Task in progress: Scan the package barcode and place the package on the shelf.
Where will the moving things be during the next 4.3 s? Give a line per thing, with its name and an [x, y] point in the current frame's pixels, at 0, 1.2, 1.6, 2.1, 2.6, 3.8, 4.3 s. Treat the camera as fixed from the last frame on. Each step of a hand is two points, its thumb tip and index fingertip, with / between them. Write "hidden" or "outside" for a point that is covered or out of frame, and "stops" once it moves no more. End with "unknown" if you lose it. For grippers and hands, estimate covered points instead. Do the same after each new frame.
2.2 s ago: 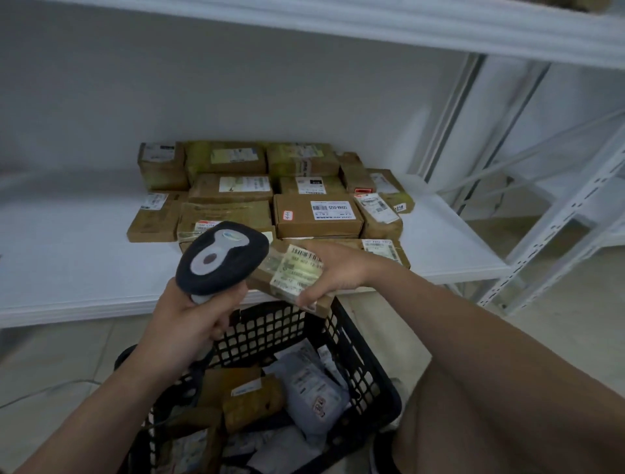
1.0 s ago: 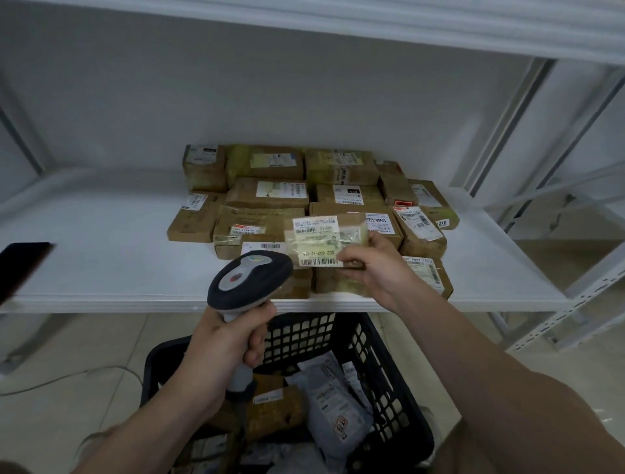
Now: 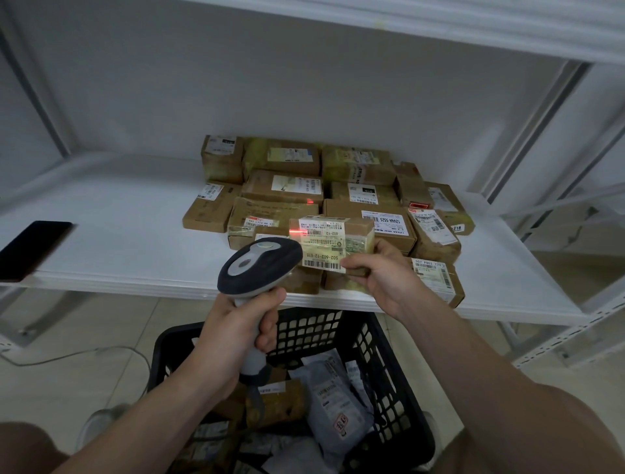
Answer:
handheld barcode scanner: [258, 270] [256, 270] [254, 270] [237, 258] [272, 238] [273, 228] [258, 293]
small taped box with yellowish label: [330, 243] [327, 242] [325, 243] [344, 223] [365, 187] [352, 188] [352, 188]
left hand: [284, 292]/[284, 297] [280, 293]/[278, 302] [279, 293]/[277, 301] [268, 276]/[262, 287] [295, 257]/[292, 267] [297, 246]/[292, 254] [269, 321]/[249, 334]
right hand: [337, 266]/[350, 245] [333, 265]/[346, 243] [332, 264]/[345, 243] [361, 230]/[361, 229] [379, 184]/[387, 193] [366, 189]/[368, 189] [283, 338]/[288, 336]

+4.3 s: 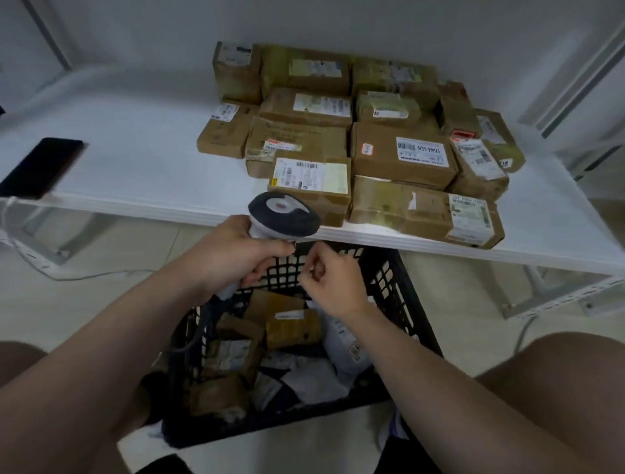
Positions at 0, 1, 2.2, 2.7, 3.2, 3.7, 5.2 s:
handheld barcode scanner: [281, 217] [273, 234] [334, 220] [319, 229] stops
cardboard box with white 010 label: [220, 399] [232, 356] [423, 146] [422, 162] [416, 164] [415, 165] [407, 169]
left hand: [293, 248]/[272, 259] [279, 268]/[272, 255] [350, 261]/[330, 265] [335, 271]/[311, 282] stops
right hand: [305, 269]/[310, 267] [263, 350]/[265, 324] [406, 139]/[414, 123] [406, 150]/[416, 131] [407, 150]/[416, 131] [406, 152]/[413, 133] [406, 152]/[413, 135]

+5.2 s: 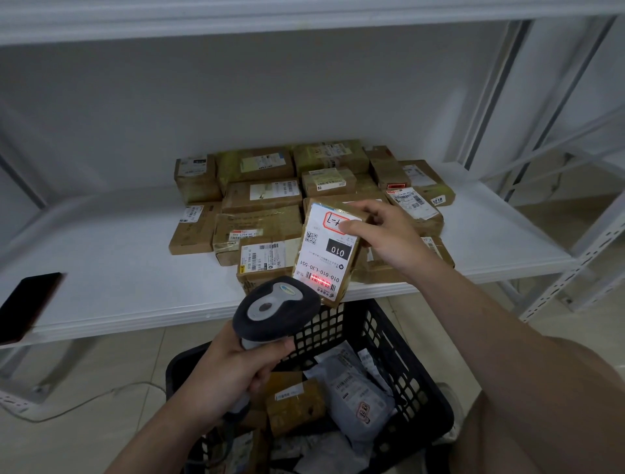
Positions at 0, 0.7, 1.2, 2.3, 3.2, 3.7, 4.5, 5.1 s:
handheld barcode scanner: [274, 311] [275, 311] [200, 289] [36, 299] [76, 281] [154, 308] [235, 330] [252, 308]
cardboard box with white 010 label: [327, 251] [329, 251] [302, 233] [171, 279] [195, 253] [179, 259] stops
small box with amber tape: [296, 406] [296, 406] [296, 406] [296, 406] [296, 406] [296, 406] [292, 419] [292, 370]
left hand: [295, 344]/[279, 358] [294, 344]/[284, 351] [227, 313]/[216, 327] [90, 309]/[71, 329] [120, 297]/[110, 314] [175, 330]/[164, 351] [249, 356]/[239, 362] [267, 330]/[266, 325]
right hand: [340, 224]/[343, 208] [341, 224]/[342, 209] [324, 215]/[342, 207] [186, 284]/[198, 288] [171, 313]/[171, 272] [227, 358]/[221, 348] [311, 411]/[304, 383] [311, 383]/[305, 356]

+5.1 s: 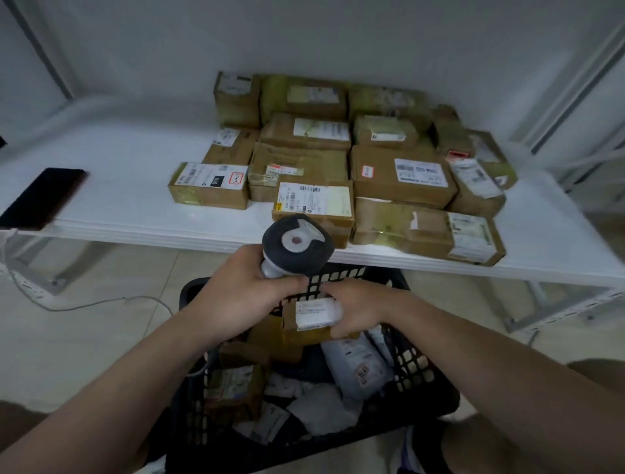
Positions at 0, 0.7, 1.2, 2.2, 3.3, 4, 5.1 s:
handheld barcode scanner: [296, 247] [285, 216] [331, 234] [321, 233] [318, 233] [315, 234] [134, 195]
small box with amber tape: [311, 320] [385, 210] [414, 173] [370, 193] [366, 193] [366, 193] [228, 188]
left hand: [308, 274]/[308, 269] [312, 260]/[307, 254] [352, 272]/[345, 270] [341, 265]/[319, 286] [341, 263]/[319, 281] [339, 263]/[319, 279] [181, 225]/[179, 215]
right hand: [329, 336]/[327, 309] [378, 228]/[389, 185] [401, 222]/[429, 155] [372, 230]/[390, 165] [369, 228]/[389, 162] [368, 229]/[388, 163] [225, 214]/[245, 156]

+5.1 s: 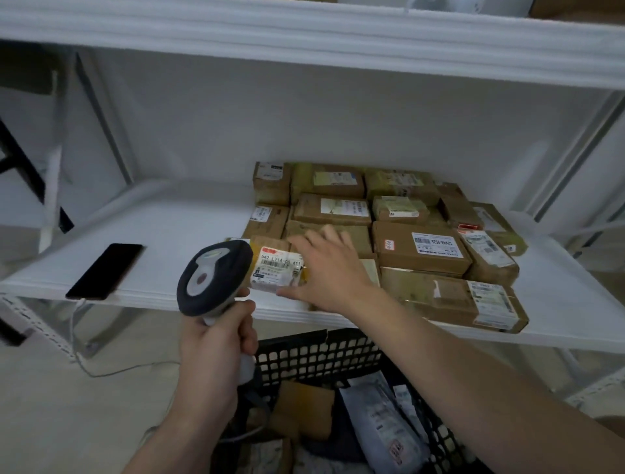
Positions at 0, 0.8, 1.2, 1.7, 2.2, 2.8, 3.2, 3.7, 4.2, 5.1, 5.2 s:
handheld barcode scanner: [215, 281] [197, 272] [219, 273] [293, 330] [305, 341] [318, 333] [326, 327] [348, 310] [334, 296] [376, 316] [378, 316]
small box with amber tape: [273, 266] [260, 290] [276, 290] stops
cardboard box with handwritten label: [304, 409] [304, 409] [304, 409] [301, 408] [303, 423] [300, 435] [304, 423] [339, 377] [356, 340] [381, 305] [381, 306]
left hand: [247, 304]/[248, 296] [234, 294]/[236, 298] [256, 293]/[256, 295] [310, 356]/[298, 371] [320, 367]/[310, 374] [328, 359]/[331, 365] [336, 353]/[323, 368] [359, 339]/[351, 347] [359, 323]/[345, 327] [402, 342]/[377, 353] [402, 344]/[379, 353]
right hand: [274, 291]/[290, 240] [260, 303]/[275, 275] [267, 309]/[272, 297] [323, 419]/[328, 392] [321, 440]/[323, 388] [325, 419]/[329, 413] [312, 411]/[324, 392] [369, 409]/[353, 372] [388, 323]/[402, 331] [415, 265]/[413, 262] [415, 267]/[413, 265]

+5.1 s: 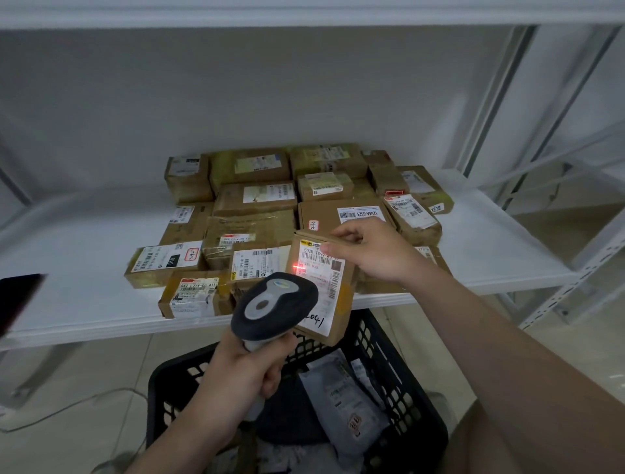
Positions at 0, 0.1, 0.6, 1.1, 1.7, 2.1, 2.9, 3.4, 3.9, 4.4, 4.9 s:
handheld barcode scanner: [273, 310] [274, 310] [266, 313] [262, 313] [262, 314] [261, 314] [234, 301] [99, 282] [51, 280] [67, 270] [95, 270]
cardboard box with handwritten label: [320, 287] [322, 289] [319, 296] [315, 298] [316, 297] [315, 297] [299, 287] [204, 238] [156, 218] [161, 207] [151, 211]
left hand: [300, 333]/[281, 348] [296, 337]/[282, 349] [290, 342]/[274, 357] [286, 344]/[279, 355] [286, 344]/[275, 360] [285, 344]/[272, 364] [268, 325]/[260, 340] [151, 298]/[140, 306] [95, 298]/[94, 312] [106, 283]/[99, 307] [122, 291]/[126, 311]
right hand: [320, 245]/[322, 242] [321, 247]/[323, 245] [315, 254]/[320, 249] [312, 257]/[318, 250] [313, 256]/[318, 250] [311, 256]/[317, 250] [314, 245]/[321, 225] [244, 218]/[254, 214] [175, 220]/[182, 222] [166, 208]/[182, 205] [172, 224]/[174, 220]

